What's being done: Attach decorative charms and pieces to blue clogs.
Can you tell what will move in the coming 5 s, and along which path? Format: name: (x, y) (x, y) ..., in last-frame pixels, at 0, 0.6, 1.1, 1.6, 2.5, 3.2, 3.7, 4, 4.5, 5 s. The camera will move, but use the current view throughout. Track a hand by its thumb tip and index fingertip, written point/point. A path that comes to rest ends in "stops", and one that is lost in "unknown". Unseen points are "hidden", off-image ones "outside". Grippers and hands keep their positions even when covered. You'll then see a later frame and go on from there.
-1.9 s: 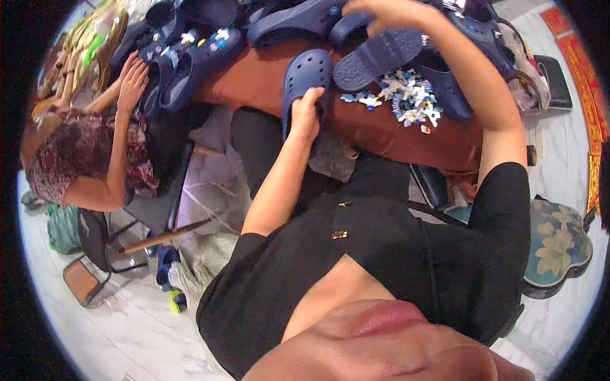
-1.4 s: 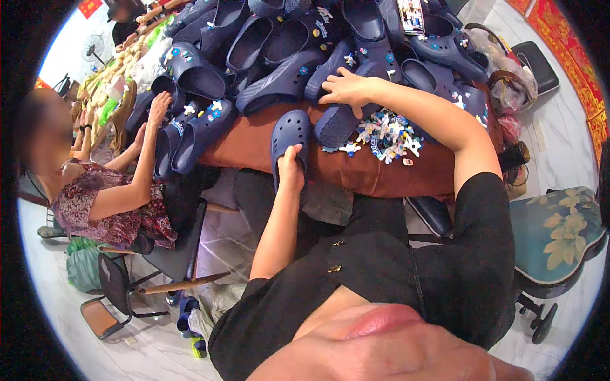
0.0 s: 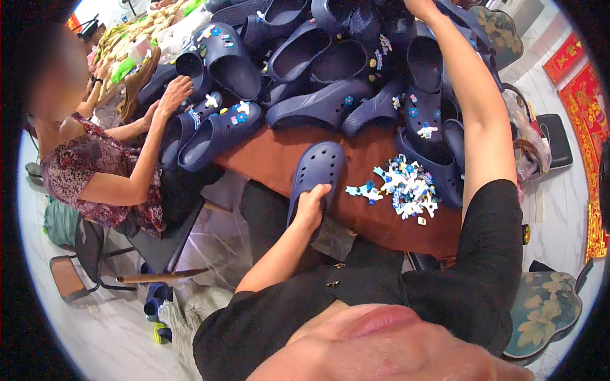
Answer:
navy blue clog: (315, 181) (315, 178) (321, 182) (343, 184) (342, 187) (343, 188) (345, 187) (343, 187) (342, 187) (336, 186)
Alice name charm: hidden hidden (354, 185) (381, 143) (354, 152) (348, 155) (347, 157) (346, 156) (357, 161) (353, 160)
left hand: (329, 187)/(330, 183) (328, 178)/(329, 177) (332, 182)/(334, 179) (356, 179)/(357, 180) (356, 193)/(361, 176) (352, 195)/(354, 169) (352, 193)/(354, 168) (352, 193)/(355, 169) (355, 201)/(356, 169) (353, 205)/(353, 170)
right hand: outside (444, 77)/(443, 63) (356, 189)/(357, 180) (386, 145)/(386, 143) (357, 149)/(356, 145) (351, 152)/(350, 149) (351, 154)/(349, 152) (349, 157)/(349, 155) (359, 162)/(360, 159) (353, 162)/(354, 149)

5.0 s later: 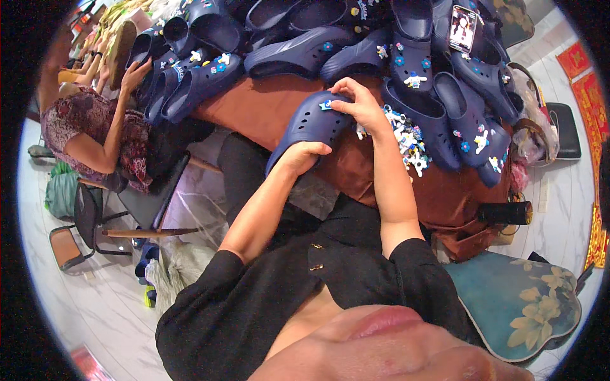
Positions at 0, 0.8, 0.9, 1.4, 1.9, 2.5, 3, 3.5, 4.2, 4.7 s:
left hand: (326, 151)/(330, 117) (318, 139)/(327, 119) (317, 137)/(325, 118) (317, 134)/(322, 118) (321, 133)/(327, 115) (319, 135)/(328, 120) stops
right hand: (330, 107)/(333, 95) (319, 102)/(319, 90) (319, 102)/(319, 89) (319, 102)/(321, 87) (318, 99)/(319, 88) (320, 96)/(317, 89) (322, 106)/(321, 94) (325, 103)/(325, 94) stops

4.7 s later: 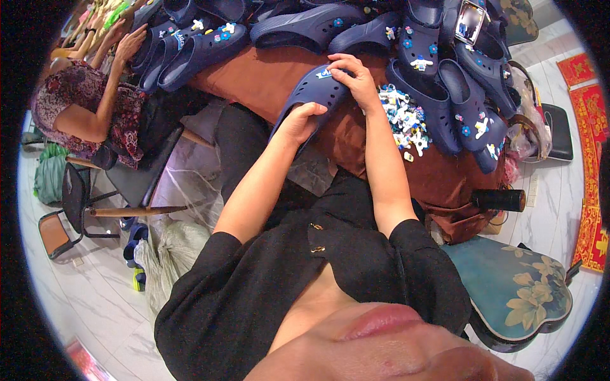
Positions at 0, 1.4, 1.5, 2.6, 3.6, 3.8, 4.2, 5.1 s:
right hand: (333, 74)/(330, 69) (332, 71)/(333, 66) (332, 71)/(333, 66) (336, 69)/(328, 67) (370, 115)/(370, 101) (365, 113)/(367, 99) (365, 105)/(364, 96) (394, 94)/(399, 89)

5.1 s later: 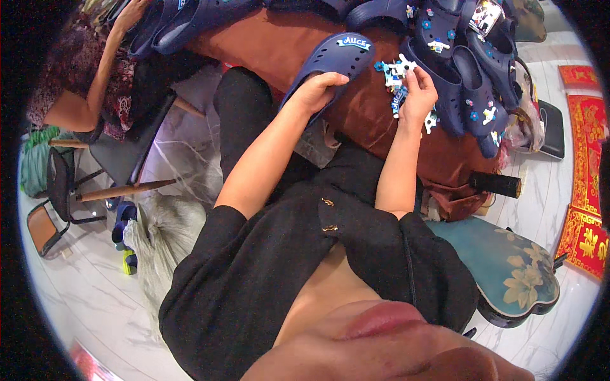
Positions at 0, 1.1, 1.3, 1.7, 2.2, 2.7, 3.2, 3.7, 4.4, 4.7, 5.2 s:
navy blue clog: (332, 69) (329, 67) (329, 67) (329, 64) (321, 68) (318, 71) (319, 73) (321, 70) (319, 75) stops
blue flower charm: (379, 67) (380, 66) (379, 64) hidden hidden hidden hidden hidden (322, 41) (319, 45) (316, 49)
left hand: (346, 80)/(352, 64) (345, 82)/(351, 64) (345, 76)/(347, 58) (343, 73)/(342, 58) (341, 74)/(340, 53) (341, 70)/(335, 56) (344, 69)/(337, 56) stops
right hand: (409, 71)/(413, 66) (385, 73)/(386, 64) (382, 66)/(379, 60) (381, 67)/(377, 59) (333, 44)/(329, 37) (327, 49)/(321, 42) (328, 48)/(323, 42) (341, 45)/(331, 39) (336, 41)/(330, 35) (332, 42)/(329, 38) (333, 51)/(324, 46)

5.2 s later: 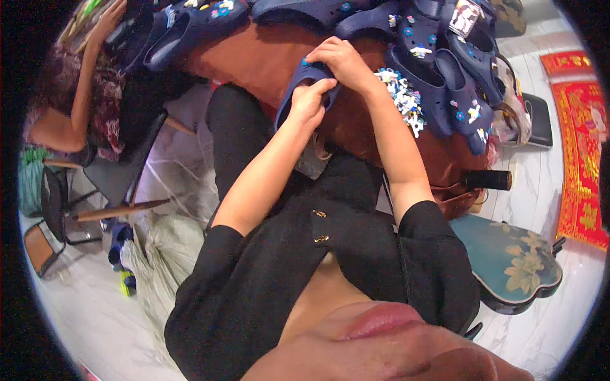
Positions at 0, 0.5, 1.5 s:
navy blue clog: (307, 90) (306, 88) (311, 78)
right hand: (320, 63)/(312, 60) (318, 69)/(308, 63) (334, 69)/(327, 59)

